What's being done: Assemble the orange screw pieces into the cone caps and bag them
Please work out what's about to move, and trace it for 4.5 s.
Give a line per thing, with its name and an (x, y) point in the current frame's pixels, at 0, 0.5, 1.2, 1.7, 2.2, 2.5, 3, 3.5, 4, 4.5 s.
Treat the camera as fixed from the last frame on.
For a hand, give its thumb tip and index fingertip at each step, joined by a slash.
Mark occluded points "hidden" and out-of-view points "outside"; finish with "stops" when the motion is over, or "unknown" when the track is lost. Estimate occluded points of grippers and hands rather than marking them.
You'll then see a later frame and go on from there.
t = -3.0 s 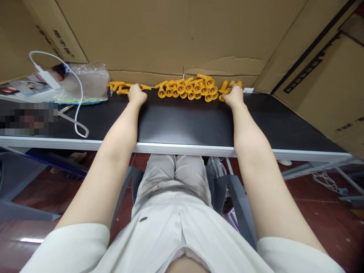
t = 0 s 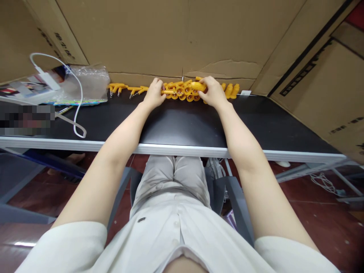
orange cone cap: (198, 86) (192, 93) (188, 92) stops
left hand: (166, 94)/(163, 91) (171, 95)/(168, 90) (169, 95)/(169, 89) (168, 98)/(170, 91) (170, 98)/(170, 92) (169, 97)/(170, 92) (168, 96)/(170, 90) stops
right hand: (196, 93)/(195, 85) (189, 99)/(189, 91) (185, 97)/(185, 92) (188, 99)/(186, 92) (185, 99)/(187, 87) (182, 97)/(186, 87) (185, 87)/(191, 95) (186, 87)/(189, 93) (191, 75)/(188, 96) (187, 82)/(190, 94)

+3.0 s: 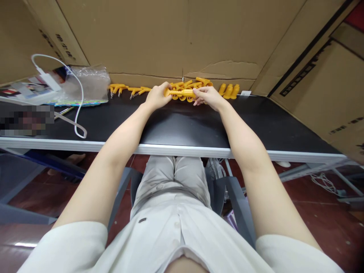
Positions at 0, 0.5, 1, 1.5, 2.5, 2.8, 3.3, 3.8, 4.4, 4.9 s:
right hand: (186, 87)/(192, 95) (187, 88)/(189, 93) (192, 75)/(188, 96) (187, 83)/(191, 94) (190, 76)/(188, 96) (187, 93)/(190, 91) (187, 80)/(190, 95) (190, 77)/(191, 97) (186, 86)/(189, 95) (186, 86)/(191, 94)

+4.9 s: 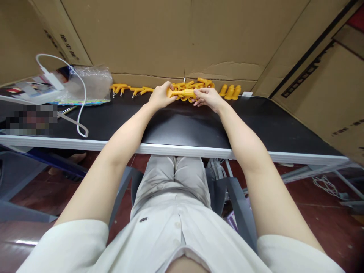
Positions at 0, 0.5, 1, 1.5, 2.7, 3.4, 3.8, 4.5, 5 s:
orange T-handle corkscrew piece: (173, 93) (173, 94) (173, 94) (174, 93) (172, 93) (173, 94) (172, 94) (206, 69) (203, 62)
orange cone cap: (190, 93) (190, 94) (190, 94) (191, 93) (187, 93) (187, 93) (188, 93) (220, 76) (212, 70)
left hand: (175, 98)/(172, 92) (176, 99)/(174, 92) (176, 100)/(173, 94) (178, 98)/(175, 91) (175, 98)/(172, 92) (173, 99)/(172, 92) (174, 99)/(172, 92) (172, 99)/(172, 101) (173, 100)/(173, 103)
right hand: (188, 87)/(192, 95) (188, 79)/(191, 95) (191, 78)/(191, 96) (190, 76)/(190, 95) (188, 88)/(189, 91) (188, 87)/(191, 91) (188, 86)/(191, 91) (220, 73)/(219, 70) (201, 73)/(205, 64)

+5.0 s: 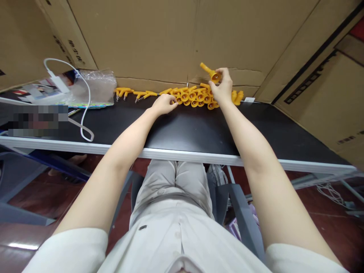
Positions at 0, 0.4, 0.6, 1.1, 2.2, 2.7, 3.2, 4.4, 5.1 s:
orange T-handle corkscrew piece: (206, 69) (205, 84) (207, 89) stops
orange cone cap: (216, 77) (207, 91) stops
orange T-handle corkscrew piece: (149, 94) (149, 94) (149, 94) (149, 94) (149, 94) (149, 94) (149, 94) (156, 100) (162, 107)
orange cone cap: (234, 97) (234, 97) (234, 97) (234, 97) (232, 103) (231, 104) (229, 104) (230, 104) (222, 109)
left hand: (177, 105)/(176, 108) (177, 105)/(176, 108) (177, 105)/(176, 108) (177, 105)/(176, 108) (149, 102)/(143, 97) (147, 102)/(139, 98) (144, 102)/(133, 97) (154, 108)/(156, 101) (159, 111)/(160, 106)
right hand: (205, 80)/(208, 71) (207, 96)/(201, 89) (204, 98)/(202, 88) (231, 97)/(233, 88) (228, 105)/(231, 100) (228, 107)/(232, 101) (226, 108)/(229, 101) (224, 111)/(226, 106) (217, 108)/(218, 108)

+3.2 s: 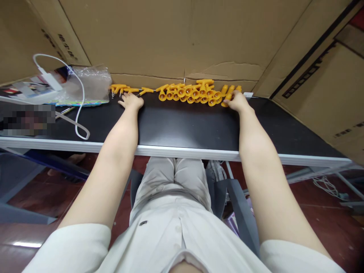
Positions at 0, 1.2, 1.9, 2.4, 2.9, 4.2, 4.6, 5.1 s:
orange T-handle corkscrew piece: (146, 90) (152, 96) (159, 103) (164, 104) (169, 105) (173, 96) stops
orange cone cap: (227, 99) (227, 99) (219, 103) (216, 103) (212, 101) (192, 96) stops
left hand: (140, 98)/(129, 93) (151, 104)/(153, 97) (156, 107)/(157, 102) unknown
right hand: (224, 103)/(227, 96) (222, 106)/(224, 101) (215, 103)/(216, 103) (212, 102)/(213, 101) (211, 104)/(213, 99) (188, 101)/(195, 96) (195, 77)/(192, 101) (191, 81)/(193, 96)

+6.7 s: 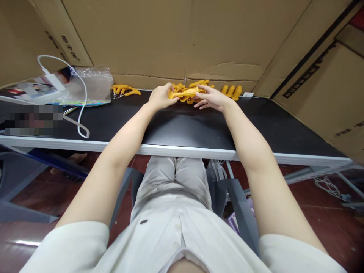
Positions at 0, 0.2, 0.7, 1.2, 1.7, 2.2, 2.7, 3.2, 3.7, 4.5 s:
orange T-handle corkscrew piece: (175, 95) (175, 95) (175, 96) (174, 96) (175, 96) (176, 96) (190, 70) (202, 69) (190, 79) (192, 82)
orange cone cap: (192, 92) (192, 91) (192, 92) (192, 93) (193, 95) (193, 95) (208, 77) (214, 79) (195, 83) (193, 86)
left hand: (176, 100)/(174, 92) (176, 100)/(174, 92) (177, 100)/(175, 93) (177, 101)/(174, 93) (177, 102)/(176, 94) (176, 102)/(175, 94) (172, 100)/(173, 82) (173, 103)/(175, 91) (173, 102)/(175, 94) (173, 102)/(174, 102)
right hand: (192, 91)/(192, 87) (193, 93)/(192, 86) (192, 92)/(194, 90) (192, 89)/(194, 92) (191, 84)/(195, 91) (193, 87)/(196, 92) (207, 66)/(204, 75) (193, 84)/(196, 76) (195, 86)/(192, 77) (226, 93)/(229, 83)

